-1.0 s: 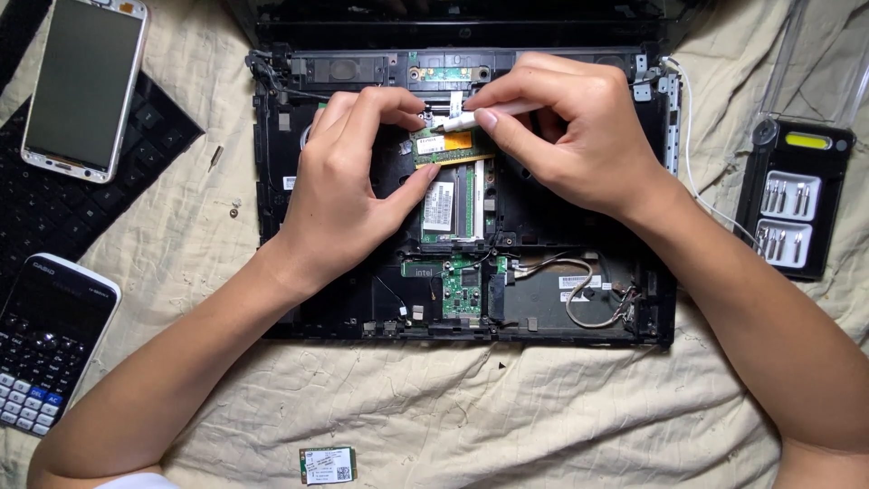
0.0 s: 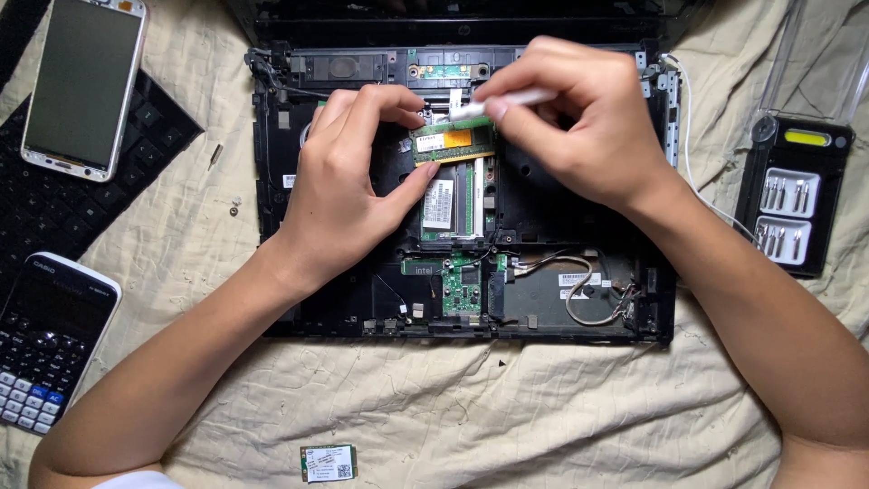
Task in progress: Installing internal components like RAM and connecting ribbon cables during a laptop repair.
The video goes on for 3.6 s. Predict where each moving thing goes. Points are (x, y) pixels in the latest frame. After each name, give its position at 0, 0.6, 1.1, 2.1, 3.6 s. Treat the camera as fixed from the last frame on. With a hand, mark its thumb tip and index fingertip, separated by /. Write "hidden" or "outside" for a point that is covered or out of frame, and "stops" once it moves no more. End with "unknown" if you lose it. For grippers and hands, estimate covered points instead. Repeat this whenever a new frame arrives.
white pen-style screwdriver: (502, 103) (531, 94) (534, 95) (549, 91) (474, 135)
left hand: (424, 168)/(419, 108) (424, 169)/(419, 109) (424, 169)/(419, 109) (424, 171)/(419, 108) (425, 168)/(376, 50)
right hand: (496, 110)/(483, 104) (523, 98)/(512, 97) (524, 97)/(512, 100) (543, 79)/(534, 90) (475, 152)/(455, 126)

